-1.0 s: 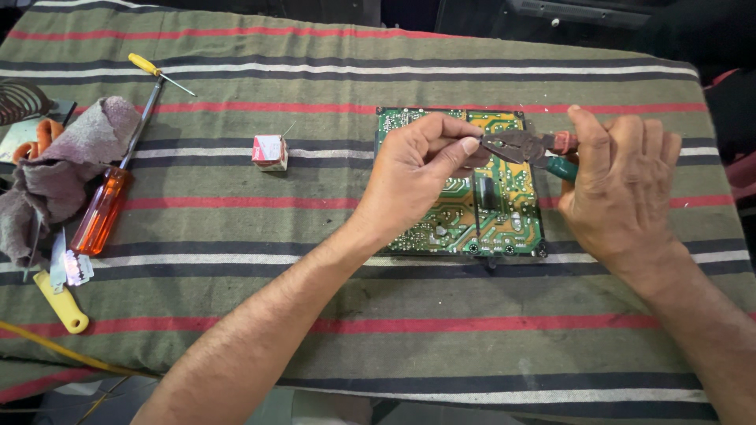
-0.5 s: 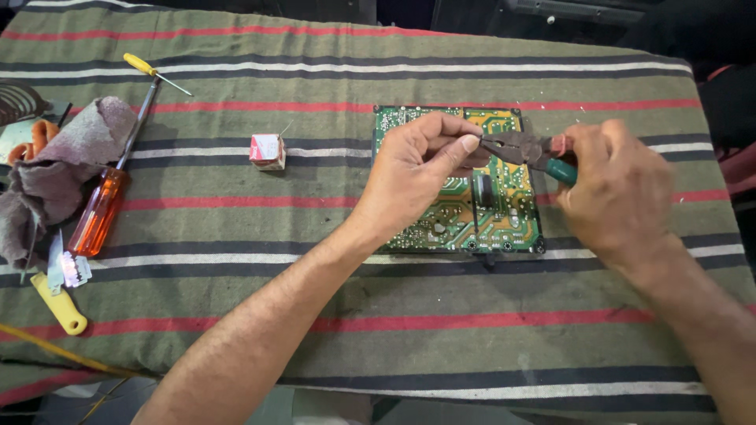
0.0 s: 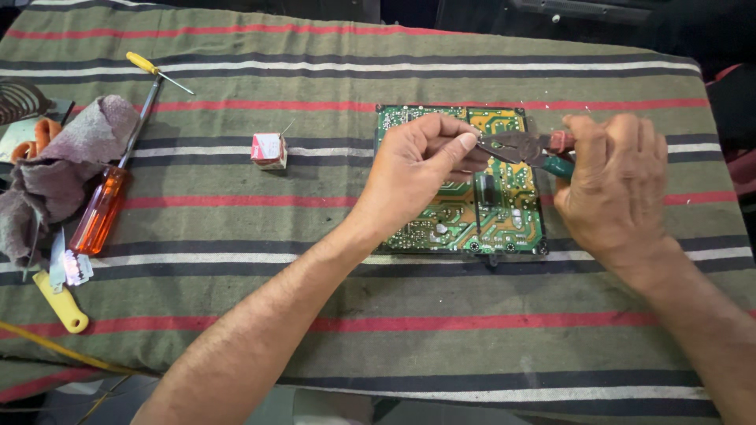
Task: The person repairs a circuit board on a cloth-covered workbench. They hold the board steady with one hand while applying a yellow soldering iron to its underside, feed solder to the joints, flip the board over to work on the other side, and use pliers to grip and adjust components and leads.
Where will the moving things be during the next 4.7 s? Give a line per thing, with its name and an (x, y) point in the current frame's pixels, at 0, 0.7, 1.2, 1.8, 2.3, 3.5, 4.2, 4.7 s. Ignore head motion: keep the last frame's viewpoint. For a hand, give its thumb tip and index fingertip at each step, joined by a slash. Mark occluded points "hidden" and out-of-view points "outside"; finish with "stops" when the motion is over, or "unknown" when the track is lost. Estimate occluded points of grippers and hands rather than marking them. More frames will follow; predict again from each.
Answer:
tiny black electronic component: (477, 139) (474, 136) (471, 137) (473, 139) (473, 137) (474, 141) (464, 125) (472, 133)
left hand: (468, 136)/(476, 137) (463, 136)/(474, 135) (461, 138)/(473, 137) (464, 138)/(473, 138) (462, 136)/(472, 137) (464, 142)/(471, 142) (452, 124)/(462, 130) (462, 134)/(469, 144)
right hand: (573, 159)/(572, 120) (560, 169)/(559, 141) (561, 170)/(558, 126) (562, 165)/(571, 137) (563, 173)/(562, 135) (551, 186)/(551, 152) (557, 180)/(558, 135) (568, 166)/(579, 124)

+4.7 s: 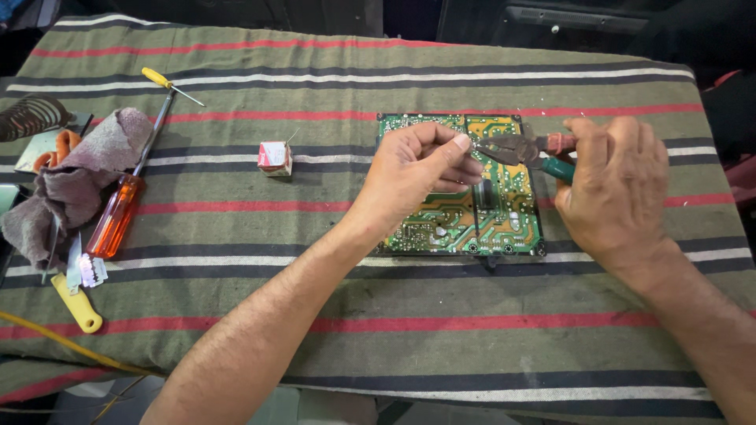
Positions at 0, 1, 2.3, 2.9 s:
left hand: (461, 140)/(469, 149) (463, 145)/(469, 153) (464, 143)/(477, 133) (463, 143)/(475, 130)
right hand: (567, 170)/(575, 129) (579, 163)/(582, 132) (562, 165)/(568, 142) (567, 163)/(577, 135)

